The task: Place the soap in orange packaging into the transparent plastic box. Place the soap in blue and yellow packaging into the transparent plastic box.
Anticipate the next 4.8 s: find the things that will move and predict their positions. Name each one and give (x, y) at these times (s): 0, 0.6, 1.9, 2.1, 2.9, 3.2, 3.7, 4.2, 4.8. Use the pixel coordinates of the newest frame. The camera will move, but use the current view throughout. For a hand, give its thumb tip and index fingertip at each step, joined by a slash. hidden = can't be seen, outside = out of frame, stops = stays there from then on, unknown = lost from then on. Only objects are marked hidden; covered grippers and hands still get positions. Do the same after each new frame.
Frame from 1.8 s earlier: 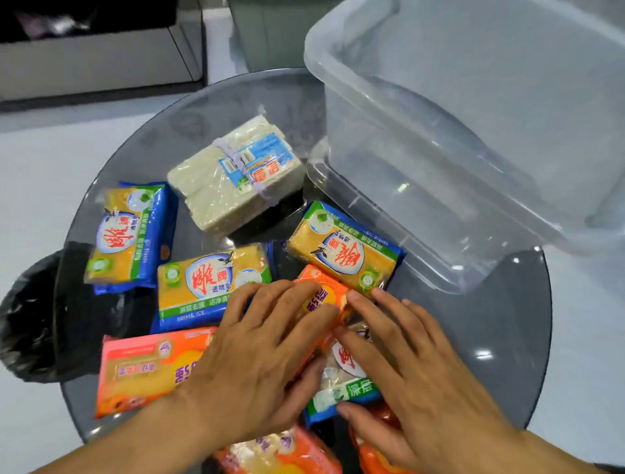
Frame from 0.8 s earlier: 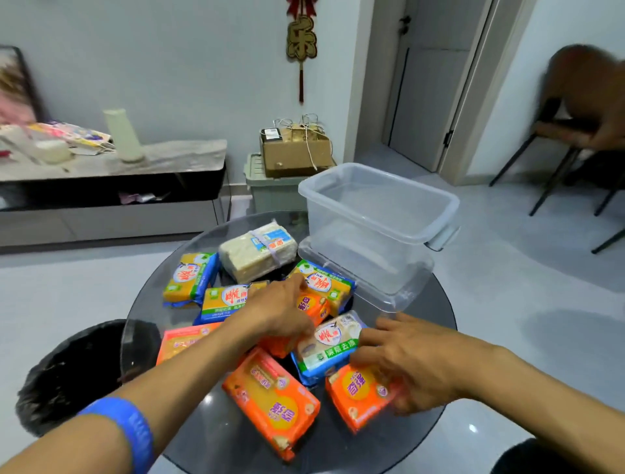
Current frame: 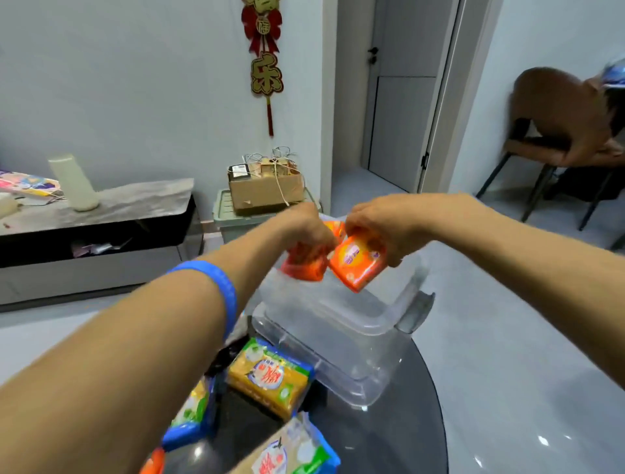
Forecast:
orange packaged soap bar: (311, 255) (322, 316) (322, 323) (322, 323) (322, 323) (322, 323) (322, 323) hidden hidden
orange packaged soap bar: (357, 260) (366, 325) (362, 333) stops
orange packaged soap bar: (153, 463) hidden outside (117, 360) (291, 304) (289, 305) (289, 305) hidden hidden
orange packaged soap bar: hidden hidden outside (231, 403) (336, 297) (306, 277) (285, 295) stops
blue and yellow packaged soap: (188, 410) (188, 410) (188, 410) (188, 410) (188, 410) (188, 410) (170, 414) (158, 345) (324, 314)
blue and beige packaged soap: (286, 454) (286, 454) (286, 454) (286, 454) (286, 454) (286, 454) (286, 454) (275, 404) (362, 289)
left hand: (336, 255)/(319, 246) (345, 304)/(337, 290) outside (115, 409)/(110, 347) (312, 290)/(296, 279) (286, 243)/(282, 246) (149, 472)/(174, 401) (178, 369)/(165, 329) (339, 297)/(328, 283)
right hand: (390, 271)/(352, 245) (371, 317)/(356, 307) outside outside/(224, 362) (348, 316)/(326, 300) (312, 289)/(291, 277) outside/(220, 438) (290, 456)/(234, 368) (382, 295)/(341, 277)

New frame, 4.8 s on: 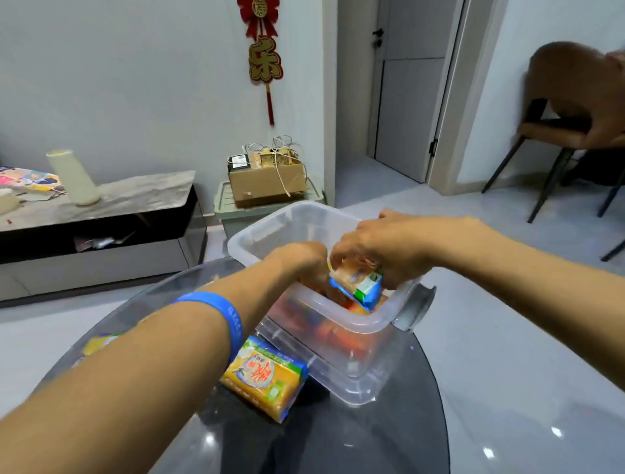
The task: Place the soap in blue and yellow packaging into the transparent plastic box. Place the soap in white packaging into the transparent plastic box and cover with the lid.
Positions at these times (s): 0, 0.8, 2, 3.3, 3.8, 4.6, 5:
blue and yellow packaged soap: (317, 308) (300, 305) hidden hidden hidden hidden hidden
blue and beige packaged soap: (357, 281) (365, 309) (365, 309) (365, 309) hidden hidden hidden
blue and yellow packaged soap: (98, 348) (99, 373) (296, 230) (10, 427) stops
blue and yellow packaged soap: (263, 376) (235, 393) (314, 266) outside stops
white packaged soap bundle: (195, 329) (195, 329) (195, 329) (131, 241) (377, 271) (216, 367) (216, 367)
transparent plastic box: (327, 288) (327, 288) (327, 288) (327, 288) (327, 288) (322, 287) (181, 330)
left hand: (334, 290)/(323, 275) (130, 368)/(103, 350) (316, 247)/(298, 219) (149, 269)/(133, 240) (395, 268)/(348, 267) (251, 251)/(247, 259) (73, 316)/(89, 315)
right hand: (377, 288)/(334, 268) (209, 381)/(220, 363) (349, 283)/(335, 260) (402, 260)/(411, 227) (443, 259)/(427, 227) (399, 266)/(417, 267) (321, 277)/(335, 279)

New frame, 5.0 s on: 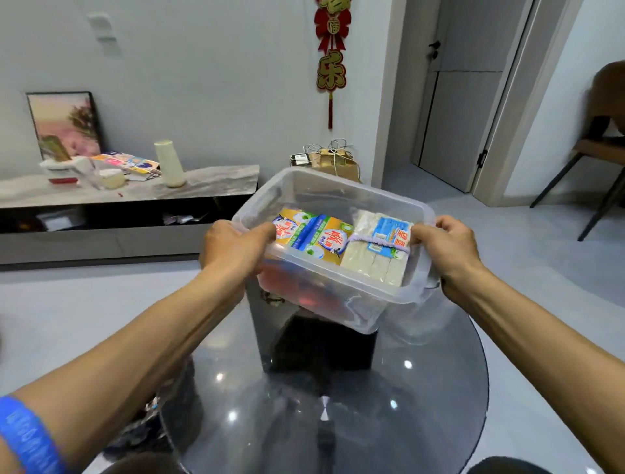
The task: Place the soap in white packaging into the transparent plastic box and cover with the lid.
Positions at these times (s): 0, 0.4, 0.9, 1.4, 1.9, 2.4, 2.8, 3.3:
transparent plastic box: (334, 249) (281, 312) (282, 302) (303, 288) stops
transparent plastic lid: (415, 313) (415, 313) (408, 288) (425, 224) (296, 252) (302, 253) (309, 252) (309, 253)
left hand: (273, 234)/(264, 242) (223, 296)/(217, 305) (272, 322)/(262, 311) (306, 305)/(298, 299) (226, 257)/(226, 245) (243, 250)/(244, 255) (244, 255)/(240, 266) (241, 254)/(247, 271)
right hand: (407, 238)/(420, 238) (354, 276)/(358, 276) (381, 327)/(386, 311) (427, 266)/(436, 266) (350, 287)/(346, 275) (361, 249)/(352, 250) (377, 256)/(377, 266) (381, 254)/(392, 271)

